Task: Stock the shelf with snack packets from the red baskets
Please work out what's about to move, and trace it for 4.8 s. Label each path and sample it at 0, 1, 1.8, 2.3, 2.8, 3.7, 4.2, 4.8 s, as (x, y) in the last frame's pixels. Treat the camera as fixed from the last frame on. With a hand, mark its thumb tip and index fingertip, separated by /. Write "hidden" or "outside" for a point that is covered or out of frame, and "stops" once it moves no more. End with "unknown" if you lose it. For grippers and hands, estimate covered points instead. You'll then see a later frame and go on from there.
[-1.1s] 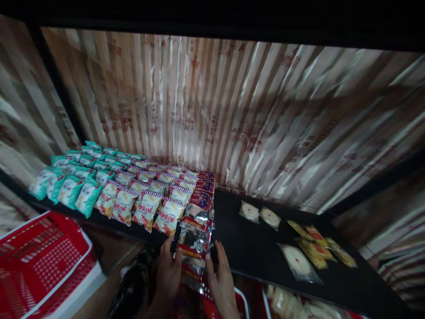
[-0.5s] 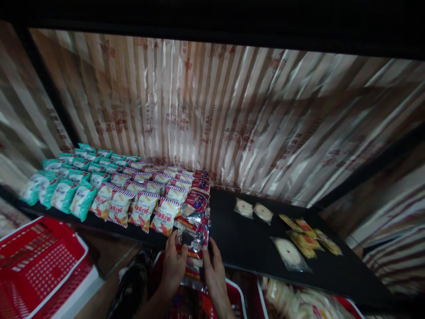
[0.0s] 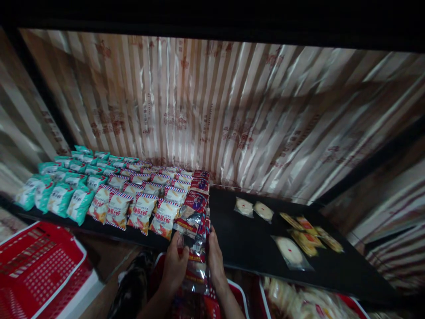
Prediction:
red and silver snack packet: (191, 216) (192, 217) (190, 221) (186, 225) (189, 225) (206, 281) (193, 268) (189, 253)
left hand: (184, 247)/(177, 233) (184, 246)/(179, 233) (182, 252)/(180, 236) (180, 255)/(183, 241) (187, 257)/(191, 242) (188, 284)/(191, 279) (185, 283)/(185, 284) (182, 263)/(183, 265)
right hand: (213, 232)/(212, 226) (212, 234)/(214, 230) (215, 259)/(216, 249) (196, 234)/(193, 226) (197, 231)/(196, 226) (223, 298)/(219, 287) (205, 283)/(205, 273) (202, 268)/(203, 258)

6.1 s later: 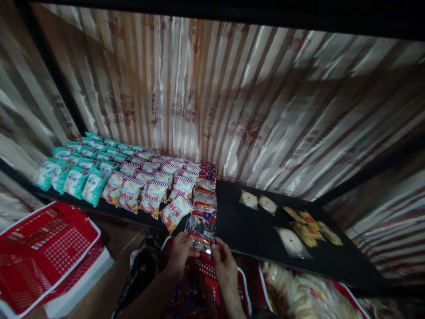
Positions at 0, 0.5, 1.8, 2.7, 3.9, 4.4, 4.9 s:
white snack bag with striped edges: (175, 214) (175, 214) (174, 212) (172, 201) stops
left hand: (194, 233)/(192, 235) (194, 236)/(190, 239) (168, 235)/(165, 232) (169, 229)/(169, 220) (178, 274)/(183, 271) (181, 298)/(185, 285) (179, 297)/(184, 300)
right hand: (214, 243)/(215, 240) (216, 248)/(218, 241) (189, 224)/(190, 214) (179, 194)/(178, 195) (203, 279)/(201, 269) (184, 309)/(174, 310) (199, 305)/(187, 286)

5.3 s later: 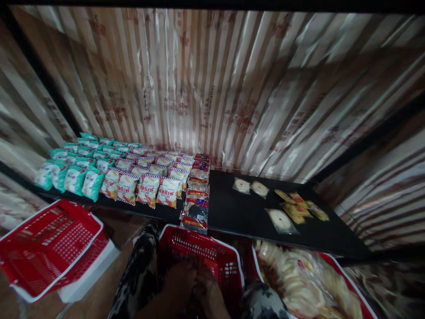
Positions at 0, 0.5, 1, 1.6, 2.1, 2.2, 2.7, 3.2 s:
red and silver snack packet: hidden (212, 279) (218, 253) (209, 212) (199, 192) stops
right hand: (196, 290)/(188, 282) (212, 286)/(207, 279) (223, 254)/(217, 245) (217, 211)/(227, 200) (207, 190)/(209, 184) (207, 189)/(208, 183) (206, 192)/(207, 186) (206, 195)/(207, 189)

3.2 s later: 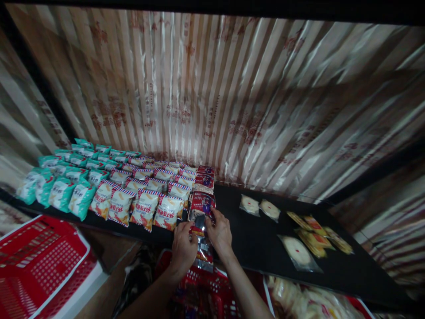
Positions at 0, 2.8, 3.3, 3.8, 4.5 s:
red and silver snack packet: (201, 215) (202, 228) stops
red and silver snack packet: hidden (187, 317) outside (228, 311) (228, 242)
left hand: (192, 235)/(194, 223) outside outside outside/(215, 317) (209, 263)/(209, 243)

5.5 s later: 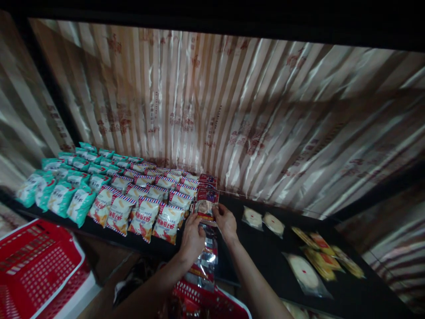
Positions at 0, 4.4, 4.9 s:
right hand: (215, 207)/(214, 206) outside unknown

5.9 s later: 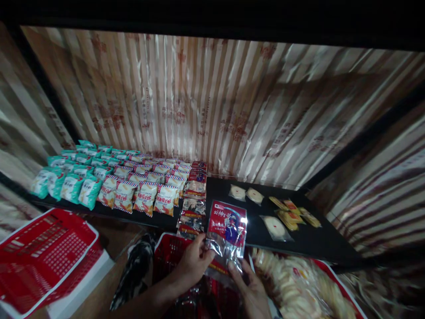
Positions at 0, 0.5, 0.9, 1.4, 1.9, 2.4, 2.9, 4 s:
red and silver snack packet: (225, 238) (224, 223) (217, 175) (205, 165) (200, 166) stops
left hand: (213, 253)/(212, 239) (209, 248)/(215, 229) (212, 197)/(216, 187) (204, 175)/(206, 172) (201, 174)/(202, 174) (201, 174)/(202, 174) (201, 174)/(202, 174) (210, 191)/(215, 190)
right hand: (230, 261)/(226, 254) (232, 239)/(229, 234) (223, 184)/(223, 185) (209, 168)/(209, 170) (208, 170)/(207, 169) (207, 170)/(205, 170) (206, 171)/(204, 170) (220, 185)/(220, 183)

